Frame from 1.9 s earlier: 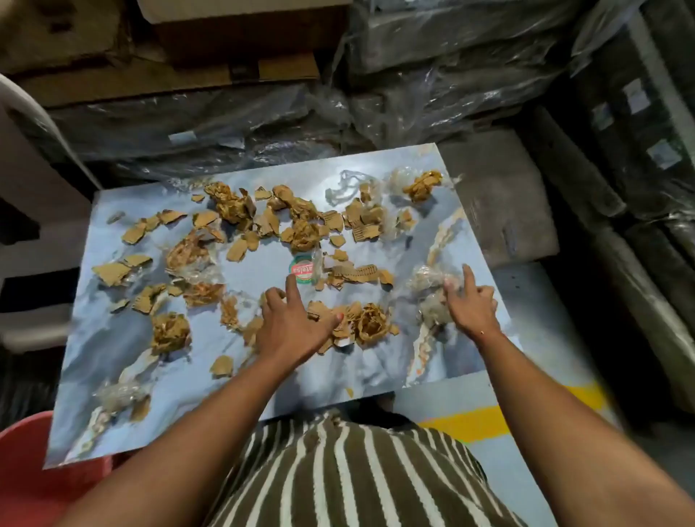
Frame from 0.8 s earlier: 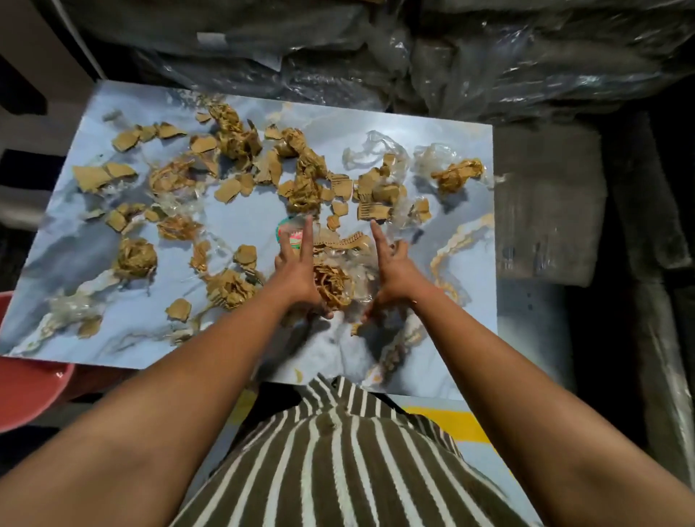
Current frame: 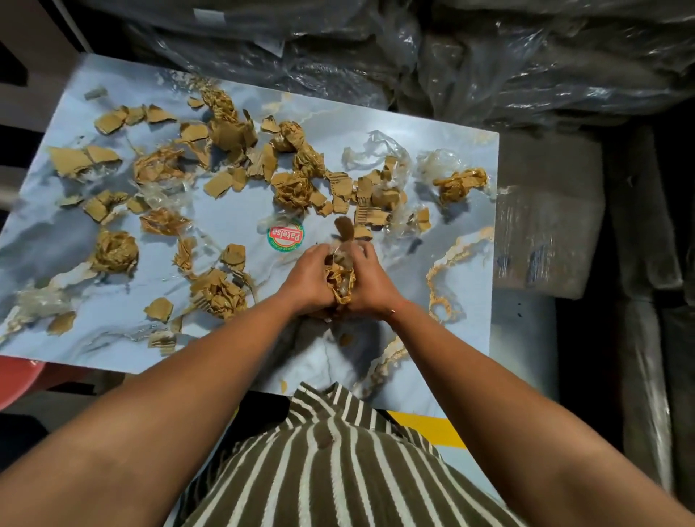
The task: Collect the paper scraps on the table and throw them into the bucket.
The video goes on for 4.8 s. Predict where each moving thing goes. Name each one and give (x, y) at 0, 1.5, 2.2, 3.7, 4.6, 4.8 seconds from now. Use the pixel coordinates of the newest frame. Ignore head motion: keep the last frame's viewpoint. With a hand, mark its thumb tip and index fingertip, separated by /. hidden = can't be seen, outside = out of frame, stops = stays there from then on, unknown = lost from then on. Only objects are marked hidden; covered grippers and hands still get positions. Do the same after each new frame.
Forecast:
bunch of crumpled brown paper, cardboard and plastic scraps: (340, 278) (22, 238) (4, 319) (45, 334) stops
left hand: (348, 292)/(334, 259) outside outside outside (290, 231)/(249, 174) (330, 222)/(295, 165)
right hand: (331, 305)/(340, 249) outside outside outside (367, 247)/(405, 206) (406, 233)/(449, 201)

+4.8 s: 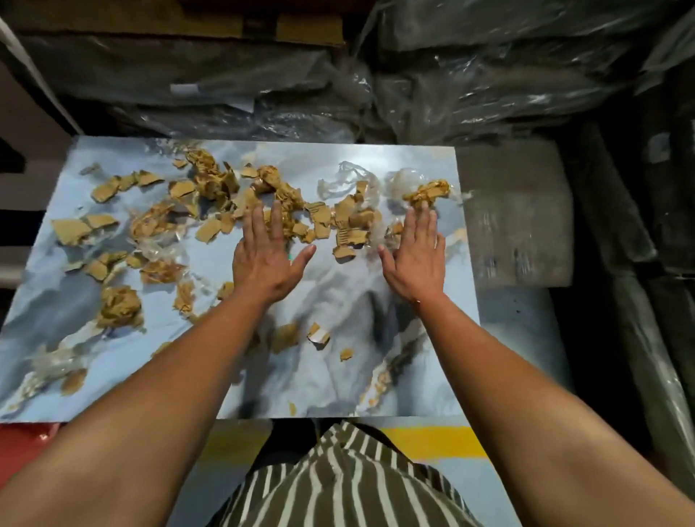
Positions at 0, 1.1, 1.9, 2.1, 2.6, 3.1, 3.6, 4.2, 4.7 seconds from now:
bunch of clear plastic and brown paper scraps: (380, 201) (366, 208) (366, 254) (364, 273) (350, 294) (217, 272) outside outside outside
left hand: (311, 245)/(272, 201) (379, 246)/(346, 170) (365, 293)/(363, 250) (362, 300)/(364, 267) (337, 327)/(345, 287) (194, 329)/(185, 291) outside outside outside
right hand: (382, 244)/(416, 209) (364, 193)/(376, 180) (350, 269)/(378, 224) (348, 280)/(359, 250) (324, 308)/(337, 273) (167, 304)/(178, 252) outside outside outside

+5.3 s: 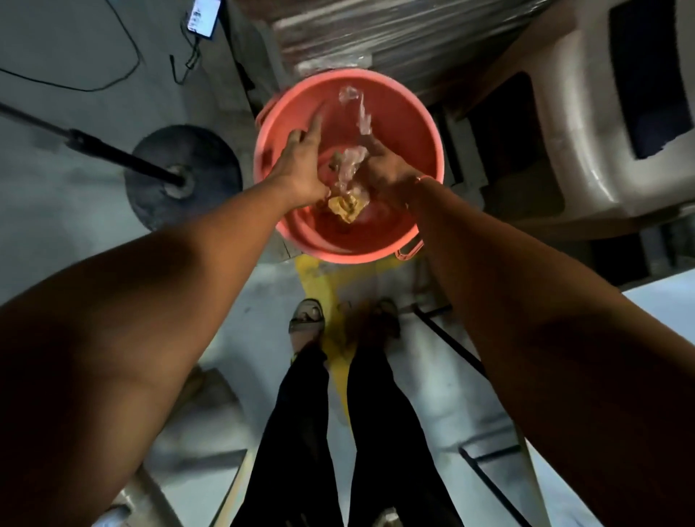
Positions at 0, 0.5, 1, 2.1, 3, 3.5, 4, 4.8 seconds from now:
bunch of clear plastic and brown paper scraps: (347, 185) (355, 204) stops
left hand: (328, 190)/(313, 110) (356, 204)/(350, 83) (601, 289)/outside outside outside outside outside outside
right hand: (354, 176)/(355, 152) (374, 187)/(404, 143) outside outside outside outside outside outside

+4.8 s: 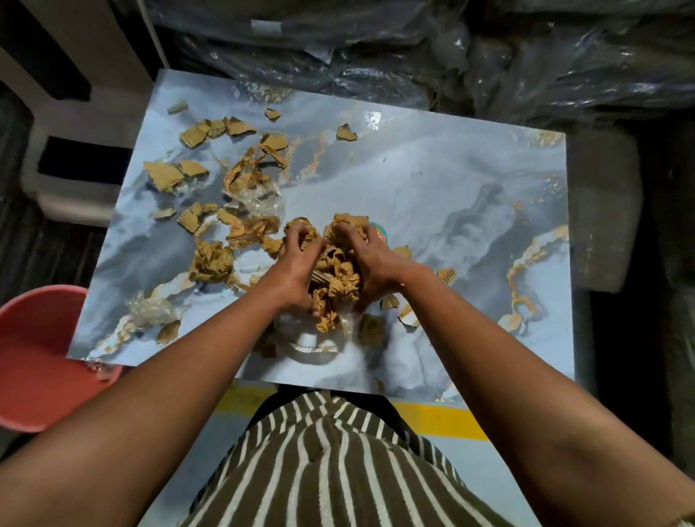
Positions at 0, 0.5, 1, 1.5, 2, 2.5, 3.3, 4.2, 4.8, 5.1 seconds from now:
bunch of crumpled brown paper and cardboard scraps: (332, 274) (335, 273) (342, 249) (295, 229) (146, 253) outside outside (72, 356) (63, 364) (87, 359)
left hand: (321, 319)/(321, 238) (320, 298)/(324, 227) (327, 274)/(328, 203) (283, 260)/(266, 174) (138, 286)/(73, 210) outside outside (41, 386)/(12, 367) (28, 389)/(5, 374) outside
right hand: (352, 320)/(337, 223) (332, 315)/(327, 229) (337, 285)/(331, 207) (297, 276)/(269, 184) (142, 311)/(74, 213) outside outside (57, 358)/(27, 339) (35, 340)/outside (12, 353)/outside

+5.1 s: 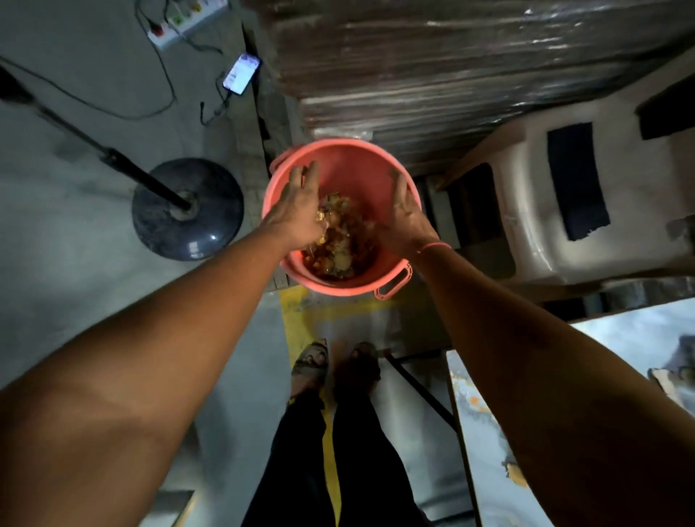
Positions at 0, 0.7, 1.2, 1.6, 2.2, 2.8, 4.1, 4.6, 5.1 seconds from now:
left hand: (325, 228)/(317, 161) (520, 327)/(604, 202) outside (687, 524)/(645, 406) outside outside outside outside outside
right hand: (375, 224)/(402, 171) (525, 319)/(597, 260) outside outside outside outside outside outside outside

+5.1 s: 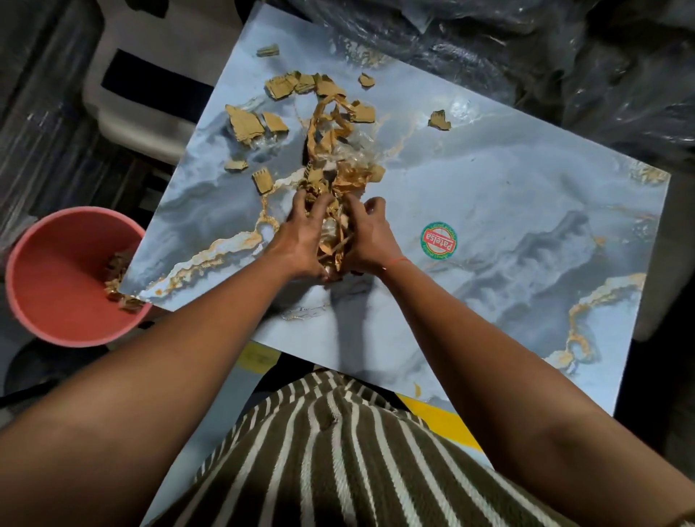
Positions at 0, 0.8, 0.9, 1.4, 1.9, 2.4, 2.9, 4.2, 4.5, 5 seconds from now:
bunch of cardboard bits, paper strips and clear plastic: (332, 226) (355, 221) (353, 218) (255, 186) (35, 236) (24, 273) (62, 275) (66, 287) stops
left hand: (326, 280)/(330, 194) (345, 262)/(357, 202) (345, 261)/(353, 196) (253, 234)/(225, 157) (21, 292)/outside (27, 290)/outside (67, 301)/(27, 269) (82, 310)/outside (40, 295)/outside (89, 236)/(8, 171)
right hand: (335, 269)/(346, 199) (350, 258)/(364, 212) (349, 255)/(360, 206) (254, 232)/(248, 167) (22, 285)/outside (20, 299)/(6, 260) (69, 292)/(63, 257) (77, 284)/(54, 243) (36, 281)/(11, 236) (109, 235)/(116, 175)

